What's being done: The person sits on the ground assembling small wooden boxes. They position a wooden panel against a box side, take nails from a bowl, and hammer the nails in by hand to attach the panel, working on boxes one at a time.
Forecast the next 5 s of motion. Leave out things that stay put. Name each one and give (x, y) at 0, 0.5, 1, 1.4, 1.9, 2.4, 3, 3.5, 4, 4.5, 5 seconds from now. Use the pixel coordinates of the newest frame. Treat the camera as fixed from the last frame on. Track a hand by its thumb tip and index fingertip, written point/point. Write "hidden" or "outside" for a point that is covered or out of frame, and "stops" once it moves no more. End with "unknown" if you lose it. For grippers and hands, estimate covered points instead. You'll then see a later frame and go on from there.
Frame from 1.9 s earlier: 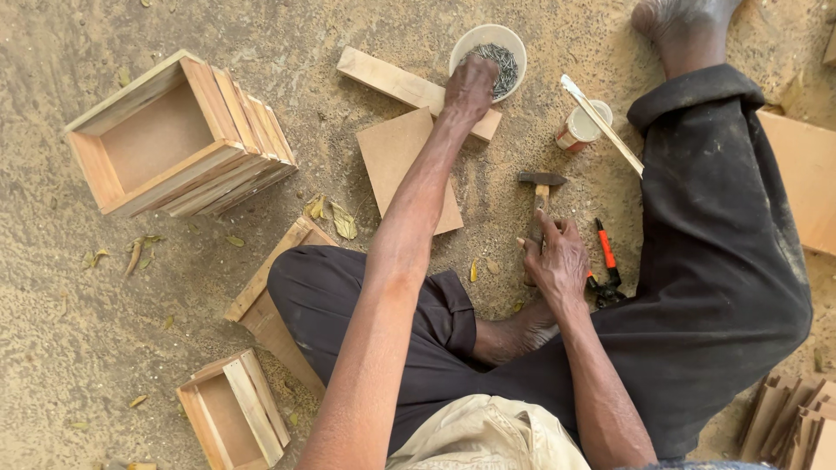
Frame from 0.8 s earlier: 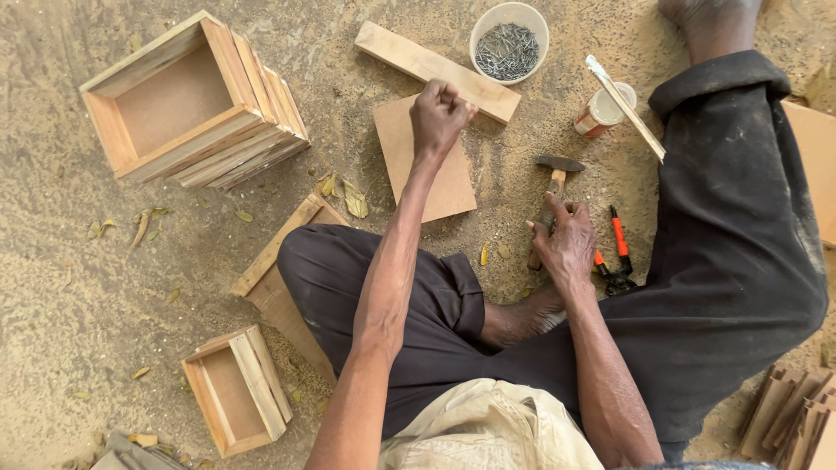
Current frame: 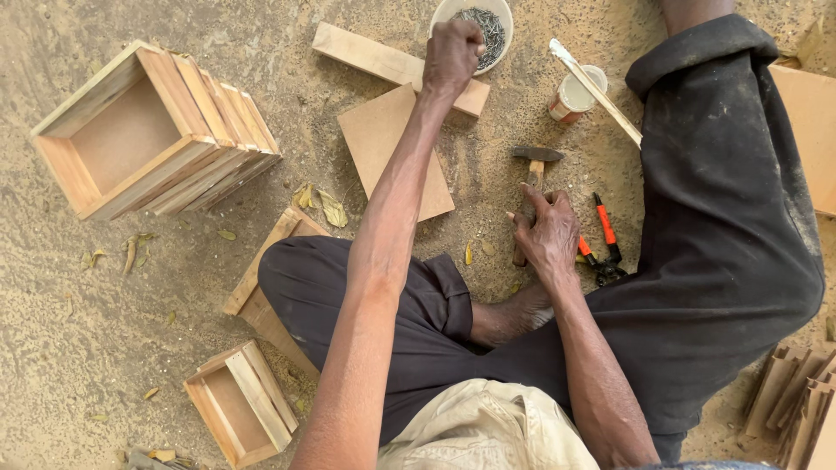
hammer with wooden handle: (533, 185) (533, 185) (533, 185) (533, 185) (533, 185) (538, 177) (519, 210) (498, 222) (479, 225) (473, 222) (464, 229)
small metal nail: hidden (473, 47) (466, 62) (449, 98) (444, 136) (445, 168) (451, 172) (456, 175) (457, 175) (454, 178) hidden
left hand: (476, 21)/(488, 32) (475, 31)/(483, 26) (460, 42)/(457, 44) (449, 98)/(438, 87) (437, 147)/(436, 133) (443, 171)/(443, 166) (453, 176)/(451, 171) (454, 172)/(444, 161) stops
right hand: (517, 217)/(528, 185) (524, 212)/(531, 180) (523, 213)/(530, 182) (526, 210)/(533, 178) (525, 208)/(534, 177) (534, 201)/(539, 161) (529, 206)/(550, 166) (516, 230)/(534, 190) (504, 243)/(519, 194) (508, 244)/(499, 205) (504, 243)/(487, 209)

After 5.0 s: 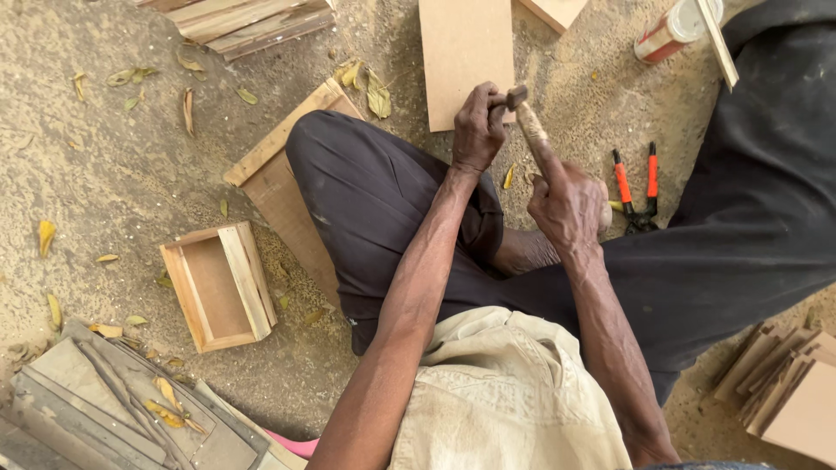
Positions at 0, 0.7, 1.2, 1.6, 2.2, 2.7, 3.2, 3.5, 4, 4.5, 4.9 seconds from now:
hammer with wooden handle: (534, 134) (538, 130) (540, 126) (552, 129) (544, 131) (534, 132) (533, 135) (538, 134) (553, 127) (543, 130) (537, 136)
left hand: (502, 97)/(499, 90) (511, 128)/(497, 91) (495, 117)/(500, 92) (500, 125)/(493, 96) (506, 129)/(492, 97) (505, 123)/(494, 96) (501, 122)/(495, 96) (510, 119)/(495, 94) (494, 126)/(492, 97) (503, 124)/(496, 98) (506, 118)/(495, 94)

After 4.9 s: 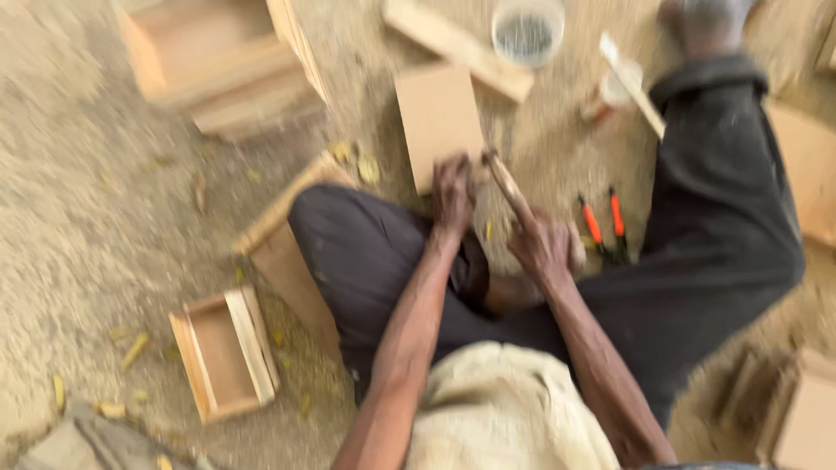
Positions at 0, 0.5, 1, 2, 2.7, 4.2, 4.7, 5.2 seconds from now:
hammer with wooden handle: (509, 191) (542, 192) (539, 189) (533, 192) (533, 192) (533, 192) (537, 193) (528, 113)
small metal nail: hidden hidden hidden (497, 47) (448, 113) (468, 100) stops
left hand: (483, 177)/(471, 158) (465, 123)/(434, 55) (467, 78)/(464, 50) (495, 39)/(500, 39) (445, 117)/(444, 108) (467, 102)/(465, 95) (467, 100)/(464, 95) (467, 102)/(461, 87)
right hand: (525, 224)/(514, 188) (520, 223)/(546, 182) (502, 231)/(533, 182) (498, 224)/(530, 177) (504, 221)/(540, 174) (528, 167)/(558, 136) (533, 231)/(559, 182) (518, 160)/(549, 112)

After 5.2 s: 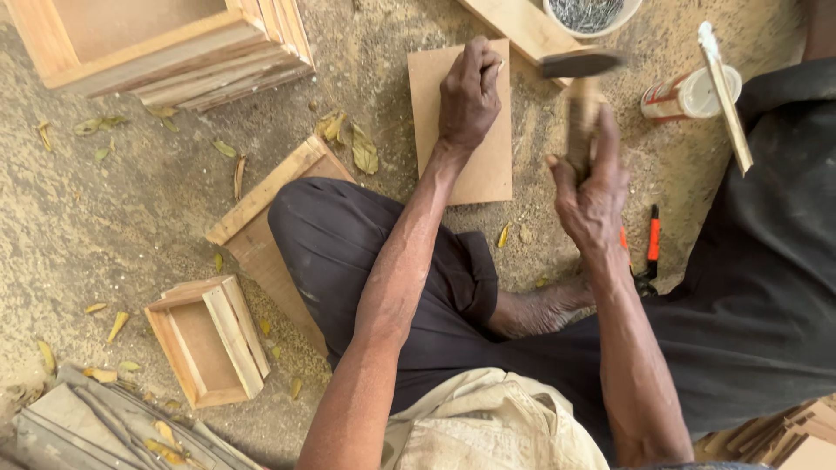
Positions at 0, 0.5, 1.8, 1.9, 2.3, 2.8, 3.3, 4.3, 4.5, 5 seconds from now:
hammer with wooden handle: (581, 120) (552, 89) (542, 89) (537, 96) (545, 88) (538, 90) (532, 96) (551, 89) (539, 91) (525, 103)
left hand: (497, 60)/(492, 40) (499, 66)/(486, 41) (519, 93)/(495, 44) (514, 92)/(496, 45) (515, 88)/(497, 40) (519, 91)/(495, 46) (523, 91)/(498, 42) (524, 88)/(491, 30) (526, 93)/(476, 14) (514, 90)/(474, 11)
right hand: (552, 153)/(604, 103) (549, 129)/(561, 96) (547, 123)/(555, 85) (547, 133)/(549, 92) (544, 124)/(549, 84) (544, 131)/(544, 91) (542, 129)/(538, 93) (540, 124)/(552, 86) (539, 126)/(539, 87) (536, 133)/(526, 94)

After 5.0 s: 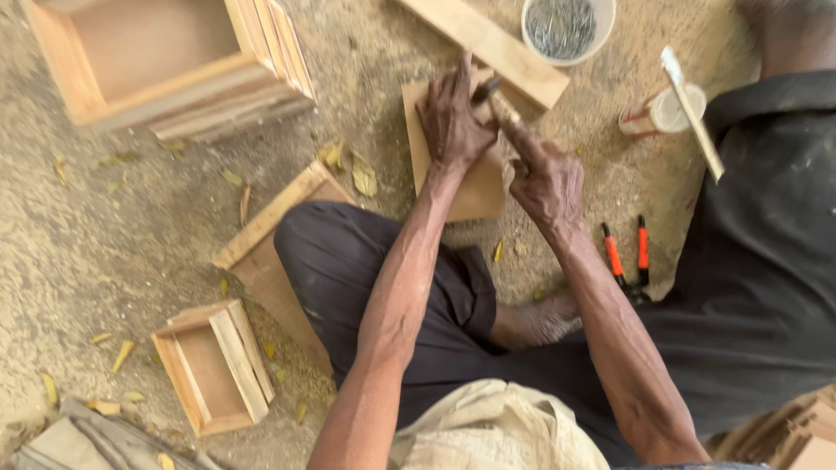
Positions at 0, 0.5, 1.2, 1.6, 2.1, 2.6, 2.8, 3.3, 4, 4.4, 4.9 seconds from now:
hammer with wooden handle: (512, 127) (530, 121) (530, 121) (547, 222) (542, 200) (553, 217) (553, 217) (553, 217) (553, 217) (553, 217) (549, 197)
left hand: (502, 115)/(461, 47) (512, 120)/(459, 50) (519, 113)/(460, 45) (498, 65)/(496, 45) (518, 45)/(518, 39) (504, 25)/(516, 29) (508, 22)/(516, 27) (494, 77)/(489, 74) (482, 135)/(482, 128) (487, 140)/(485, 135) (488, 140)/(485, 140)
right hand: (524, 154)/(513, 118) (523, 149)/(526, 115) (526, 153)/(520, 110) (517, 254)/(543, 227) (496, 225)/(526, 191) (499, 212)/(536, 176) (497, 215)/(535, 176) (506, 212)/(545, 176) (511, 155)/(535, 116) (515, 157)/(536, 109) (542, 230)/(566, 180)

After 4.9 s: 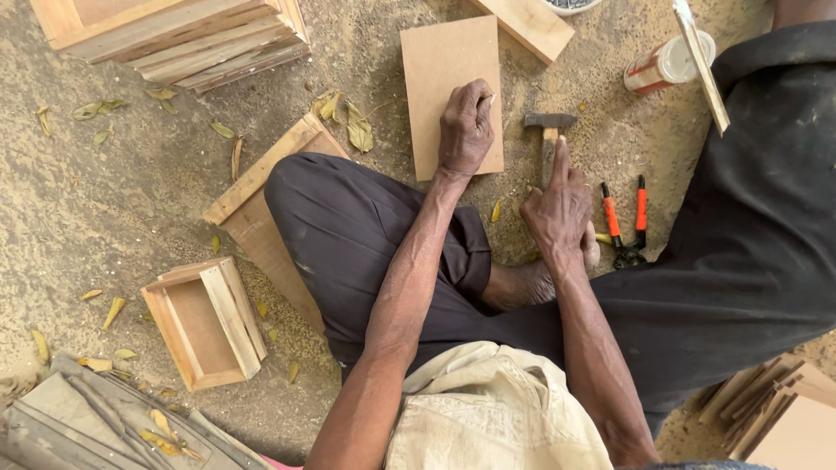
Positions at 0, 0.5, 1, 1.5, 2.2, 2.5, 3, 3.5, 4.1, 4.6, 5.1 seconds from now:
hammer with wooden handle: (550, 155) (562, 145) (532, 132) (525, 134) (526, 135) (539, 127) (529, 124) (538, 117) (542, 118) (524, 125) (538, 127)
left hand: (489, 98)/(486, 96) (494, 98)/(490, 94) (494, 98)/(491, 94) (495, 99)/(492, 89) (495, 99)/(491, 91) (511, 122)/(485, 87) (508, 127)/(481, 82) (509, 126)/(482, 80) (511, 122)/(476, 69) stops
right hand: (541, 196)/(568, 143) (544, 184)/(577, 140) (531, 181)/(551, 132) (530, 180)/(539, 137) (537, 180)/(539, 142) (538, 183)/(551, 142) (535, 171)/(537, 138) (536, 168)/(548, 130) (544, 164)/(551, 132) (531, 174)/(527, 140) (536, 177)/(547, 140)

